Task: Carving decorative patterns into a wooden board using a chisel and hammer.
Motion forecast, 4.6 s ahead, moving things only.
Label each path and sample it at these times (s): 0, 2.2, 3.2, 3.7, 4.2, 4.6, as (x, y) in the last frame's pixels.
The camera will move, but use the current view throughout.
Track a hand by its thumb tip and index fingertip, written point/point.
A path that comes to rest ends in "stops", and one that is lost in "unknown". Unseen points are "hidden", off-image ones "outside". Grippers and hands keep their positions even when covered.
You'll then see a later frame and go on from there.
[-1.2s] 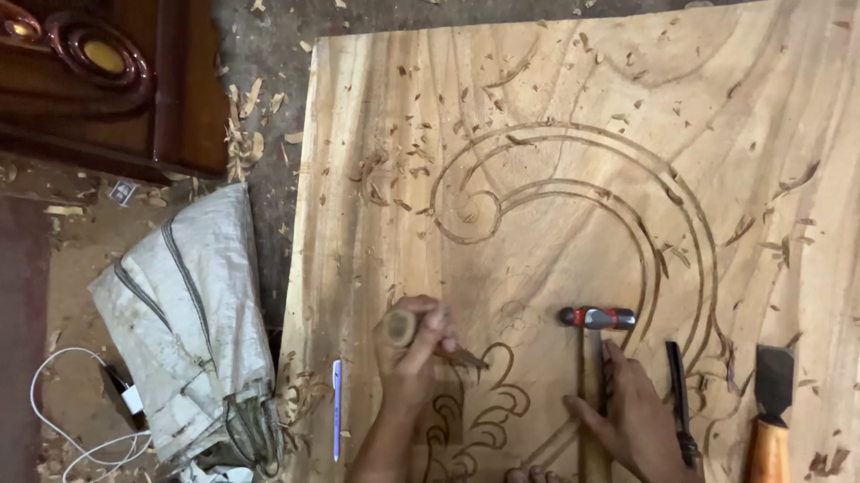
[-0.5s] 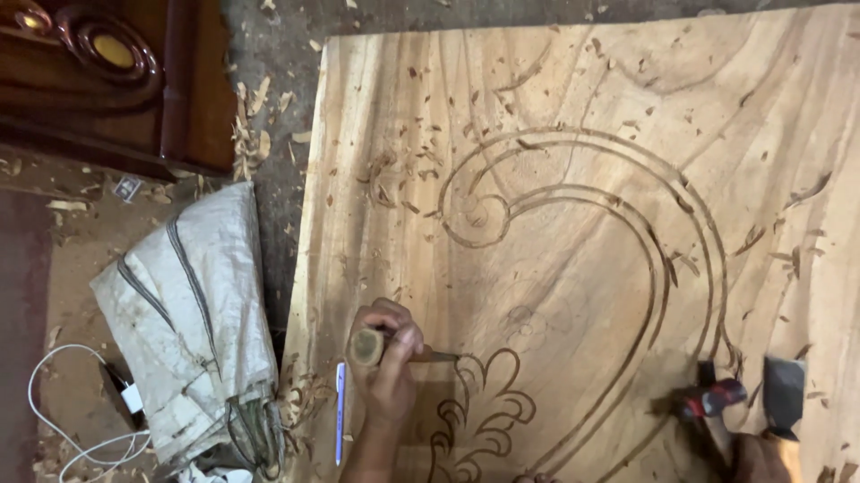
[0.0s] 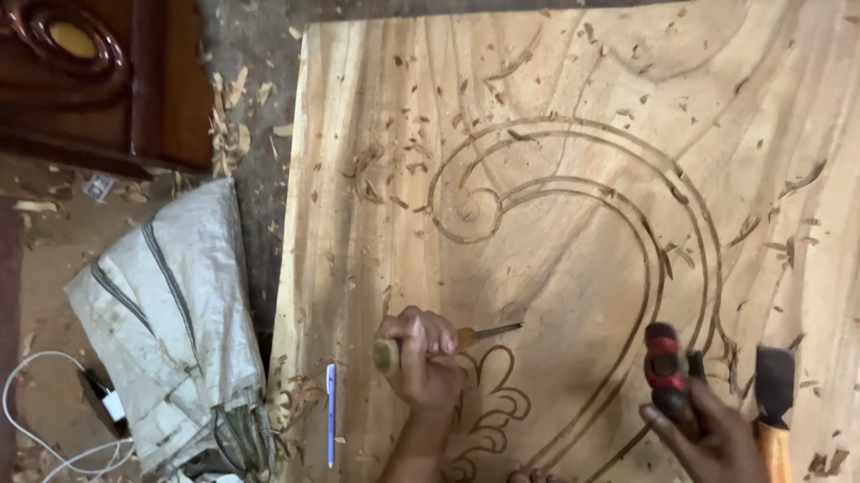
red and black ball-peen hammer with wooden handle: (680, 407) (355, 414) (381, 301) (387, 239) (437, 191) (500, 182)
narrow carving chisel with brown wooden handle: (450, 341) hidden hidden (455, 284) (473, 268) (493, 259)
left hand: (419, 328)/(411, 335) (420, 471)/(438, 440) (419, 290)/(409, 278) (424, 253)/(425, 253) (464, 215)/(465, 229) (498, 202)/(497, 203)
right hand: (650, 414)/(660, 390) (415, 448)/(386, 385) (409, 271)/(396, 277) (427, 232)/(413, 237) (498, 196)/(465, 190) (542, 174)/(515, 182)

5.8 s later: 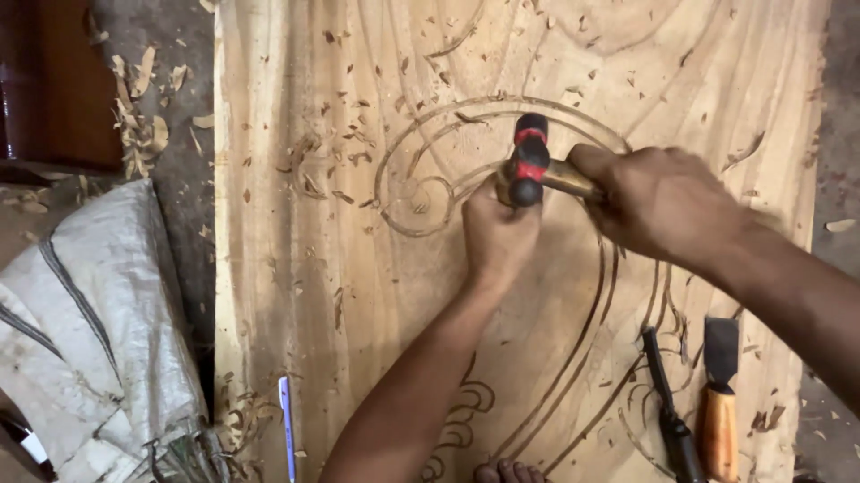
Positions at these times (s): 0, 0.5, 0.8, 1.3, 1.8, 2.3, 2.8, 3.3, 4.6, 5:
red and black ball-peen hammer with wooden handle: (570, 178) (644, 206) (650, 230) (750, 288) (744, 384) (701, 431) (701, 404) (697, 412) (681, 233) (627, 198)
narrow carving chisel with brown wooden handle: (508, 195) (566, 200) (591, 219) (631, 255) (662, 335) (644, 391) (628, 259) (653, 317) (586, 226) (556, 197)
left hand: (538, 190)/(535, 190) (589, 213)/(587, 197) (609, 234)/(610, 222) (644, 284)/(640, 279) (651, 360)/(642, 356) (640, 415)/(628, 404) (666, 291)/(658, 269) (674, 356)/(653, 338) (607, 234)/(609, 222) (575, 213)/(576, 196)
right hand: (609, 187)/(598, 189) (652, 232)/(644, 230) (658, 252)/(661, 231) (698, 293)/(705, 284) (699, 386)/(717, 356) (668, 420)/(689, 400) (659, 410)/(670, 402) (654, 419)/(666, 408) (649, 246)/(652, 232) (630, 218)/(628, 207)

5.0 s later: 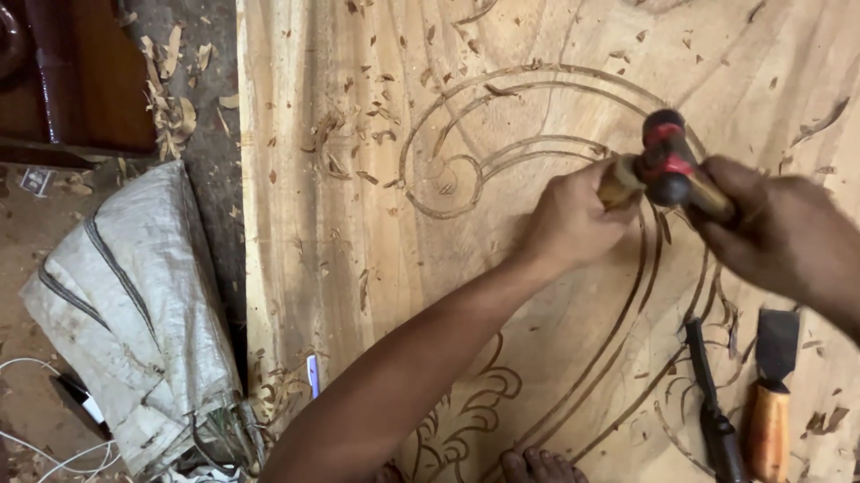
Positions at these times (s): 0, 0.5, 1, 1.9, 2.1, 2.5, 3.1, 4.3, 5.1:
red and black ball-peen hammer with wooden handle: (704, 192) (619, 150) (543, 114) (396, 196) (363, 209) (338, 263) (335, 308) (582, 337) (651, 328)
narrow carving chisel with brown wooden handle: (615, 189) (547, 167) (478, 167) (423, 260) (415, 266) (407, 298) (403, 319) (408, 315) (439, 326)
left hand: (638, 209)/(640, 188) (565, 174)/(565, 156) (498, 164)/(494, 151) (409, 210)/(394, 194) (396, 225)/(379, 210) (373, 250)/(348, 246) (342, 293)/(343, 284) (349, 307)/(363, 316) (401, 328)/(421, 346)
right hand: (706, 215)/(705, 202) (637, 170)/(632, 154) (557, 143)/(552, 134) (437, 195)/(423, 189) (401, 215)/(393, 210) (377, 246)/(359, 240) (385, 271)/(357, 275) (586, 379)/(595, 340) (635, 326)/(612, 299)

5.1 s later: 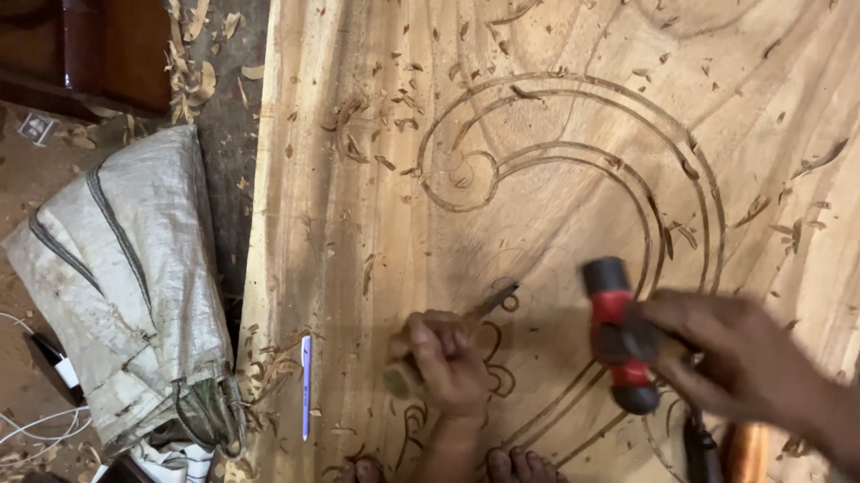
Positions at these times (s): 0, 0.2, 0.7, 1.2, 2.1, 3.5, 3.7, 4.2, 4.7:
red and black ball-peen hammer with wooden handle: (662, 349) (487, 390) (389, 352) (362, 316) (392, 198) (509, 145) (547, 146) (633, 122) (643, 143)
narrow carving chisel with brown wooden handle: (457, 329) (484, 302) hidden hidden (459, 256) (509, 243) (519, 235) (540, 225) (574, 178)
left hand: (418, 328)/(436, 348) (441, 335)/(458, 353) (422, 268)/(438, 266) (420, 287)/(432, 258) (429, 213)/(432, 229) (523, 181)/(517, 188) (539, 173)/(528, 183) (584, 168)/(575, 171) (605, 164)/(600, 158)
right hand: (646, 346)/(626, 317) (536, 340)/(494, 349) (419, 306)/(422, 312) (412, 274)/(418, 278) (452, 197)/(436, 198) (574, 136)/(538, 131) (595, 144)/(573, 135) (668, 144)/(651, 137) (692, 160)/(675, 155)

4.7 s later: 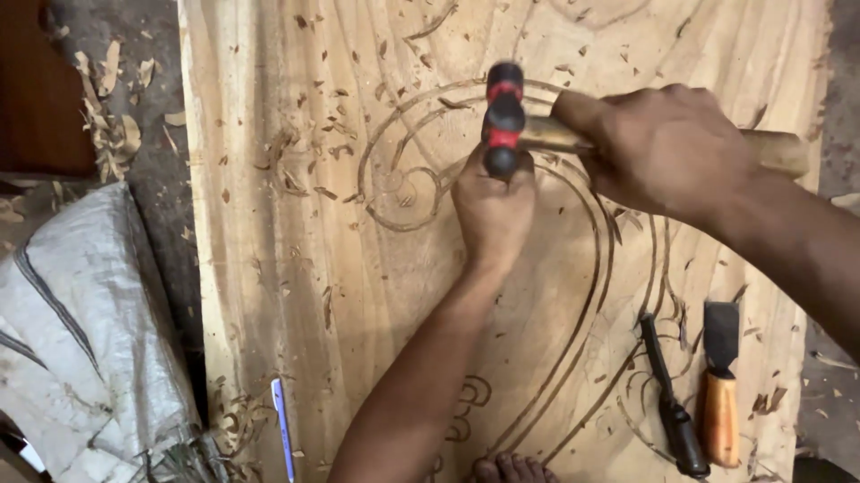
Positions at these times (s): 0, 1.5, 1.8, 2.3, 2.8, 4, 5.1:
red and black ball-peen hammer with wooden handle: (551, 134) (686, 210) (702, 249) (732, 317) (787, 358) (650, 399) (557, 401)
narrow carving chisel with brown wooden handle: (497, 174) (621, 202) (640, 224) (670, 274) (678, 307) (606, 228) (379, 227)
left hand: (524, 158)/(518, 152) (640, 219)/(633, 216) (660, 248)/(659, 237) (678, 302)/(666, 297) (676, 343)/(662, 336) (614, 265)/(603, 259) (456, 240)/(431, 231)
right hand: (597, 144)/(582, 141) (681, 223)/(693, 208) (688, 257)/(703, 246) (705, 312)/(717, 308) (706, 362)/(713, 363) (628, 400)/(643, 387) (556, 419)/(558, 384)

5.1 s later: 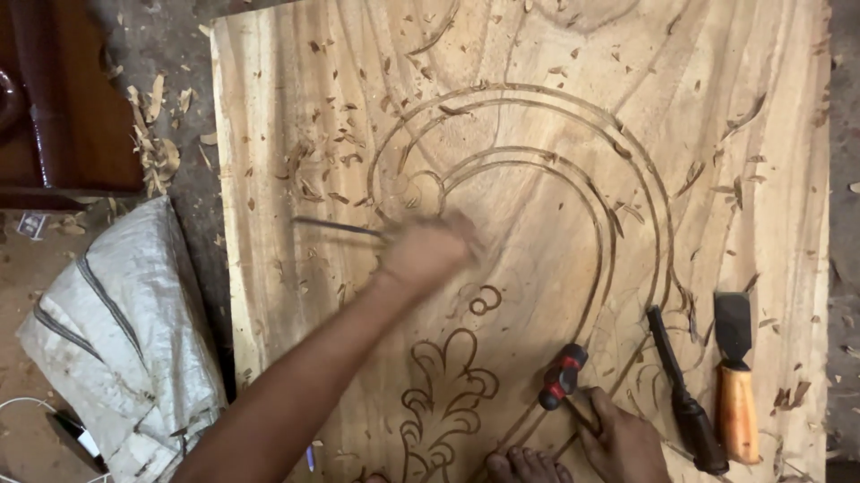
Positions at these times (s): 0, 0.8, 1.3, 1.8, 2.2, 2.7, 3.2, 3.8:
red and black ball-peen hammer with wooden handle: (582, 408) (589, 403) (660, 342) (493, 142) (535, 101) (563, 144) (649, 128) (710, 149)
narrow carving chisel with brown wooden handle: (392, 235) (436, 251) (443, 249) (476, 235) (477, 200) (517, 210) (553, 182) (610, 185)
left hand: (466, 246)/(442, 238) (418, 184)/(418, 213) (444, 197)/(454, 220) (490, 162)/(490, 168) (499, 155)/(499, 161) (542, 174)/(542, 176) (584, 178)/(582, 176) (632, 205)/(618, 206)
right hand: (581, 426)/(584, 391) (587, 422)/(591, 379) (648, 358)/(632, 320) (543, 149)/(519, 133) (561, 137)/(546, 133) (595, 153)/(588, 142) (621, 169)/(623, 154) (655, 191)/(664, 178)

